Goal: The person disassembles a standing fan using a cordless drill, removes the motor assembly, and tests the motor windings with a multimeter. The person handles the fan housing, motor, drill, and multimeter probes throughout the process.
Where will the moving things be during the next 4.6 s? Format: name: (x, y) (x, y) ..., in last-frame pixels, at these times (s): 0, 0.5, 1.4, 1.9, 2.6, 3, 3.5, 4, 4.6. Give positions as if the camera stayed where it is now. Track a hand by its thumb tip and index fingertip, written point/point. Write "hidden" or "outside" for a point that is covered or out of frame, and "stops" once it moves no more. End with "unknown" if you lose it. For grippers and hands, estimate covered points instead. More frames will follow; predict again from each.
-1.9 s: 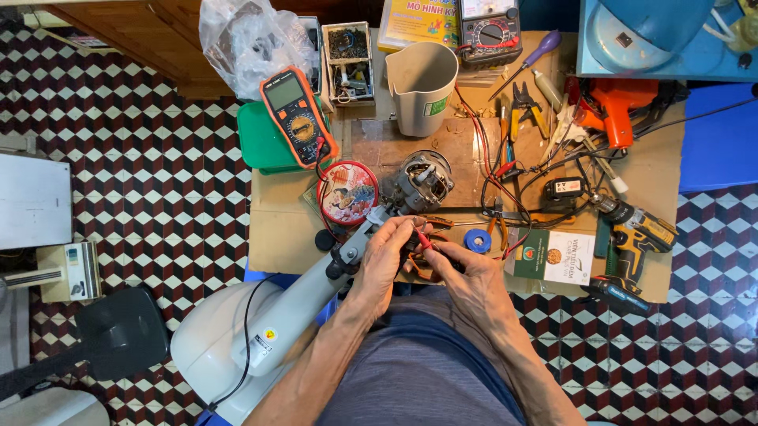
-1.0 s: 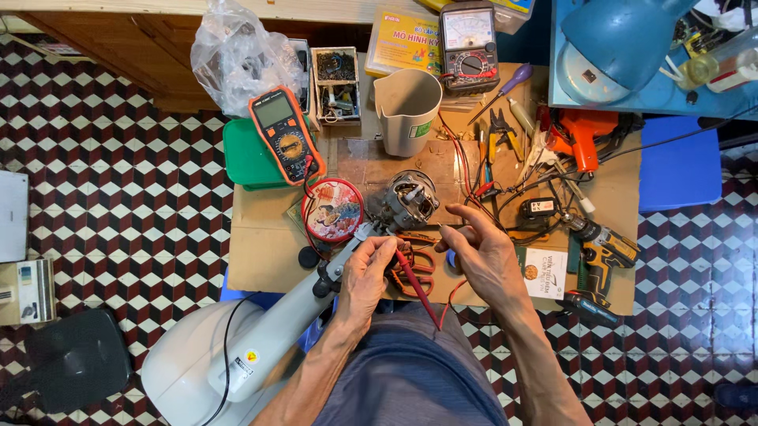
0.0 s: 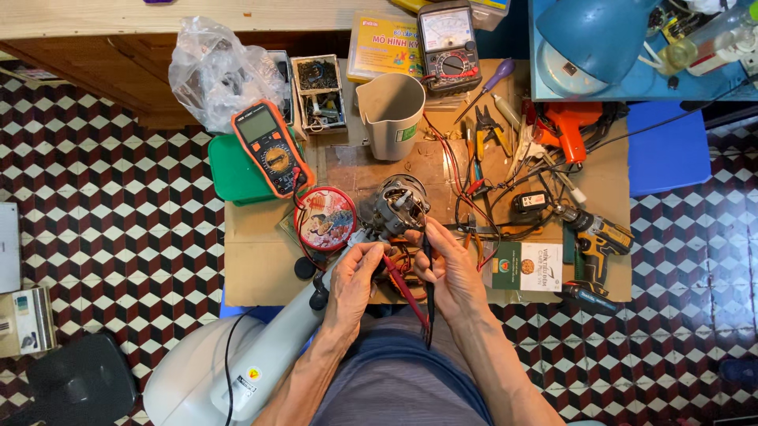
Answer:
red multimeter probe: (403, 288) (403, 286) (402, 280) (402, 283) (402, 283) (403, 285) (405, 280) (407, 283) (419, 278)
black multimeter probe: (429, 275) (432, 270) (450, 268) (422, 266) (422, 269) (421, 263) (422, 261) (422, 261) (484, 169)
right hand: (434, 228)/(425, 217) (438, 227)/(424, 213) (441, 232)/(431, 227) (427, 223)/(415, 212) (426, 225)/(412, 215) (427, 221)/(414, 209) (429, 222)/(416, 213) (425, 219)/(412, 211) (406, 306)/(408, 281)

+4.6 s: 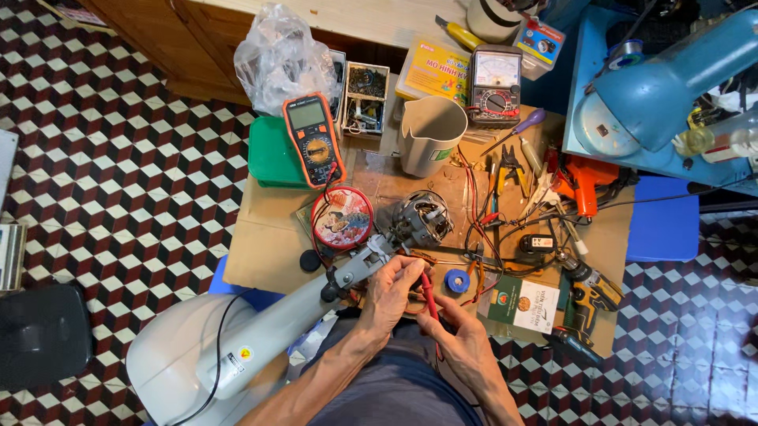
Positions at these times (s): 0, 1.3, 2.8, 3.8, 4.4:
red multimeter probe: (430, 298) (493, 218) stops
fan motor: (422, 220) (422, 220) (438, 237) (440, 249) (429, 262)
white fan stand with base: (243, 343) (243, 343) (243, 343) (236, 358) (231, 367)
left hand: (418, 261)/(426, 265) (449, 289)/(437, 276) (451, 270)/(427, 250) (471, 265)/(452, 224) (467, 277)/(443, 232)
right hand: (424, 319)/(427, 296) (505, 292)/(505, 262) (500, 313)/(493, 296) (469, 225)/(454, 227) (458, 226)/(453, 233)

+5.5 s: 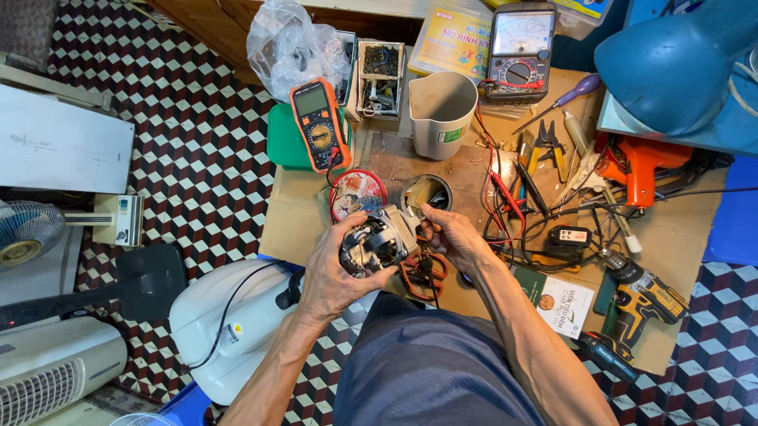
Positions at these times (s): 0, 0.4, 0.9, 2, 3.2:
fan motor: (377, 243) (372, 244) (385, 231) (394, 219) (395, 211)
white fan stand with base: (238, 325) (235, 329) (237, 329) (222, 333) (223, 309)
left hand: (391, 271)/(359, 216) (389, 272)/(357, 216) (404, 259)/(368, 207) (411, 239)/(373, 191) (375, 240)/(374, 218)
right hand: (426, 204)/(432, 225) (430, 212)/(422, 216) (453, 199)/(434, 221) (448, 234)/(441, 239) (443, 212)/(448, 205)

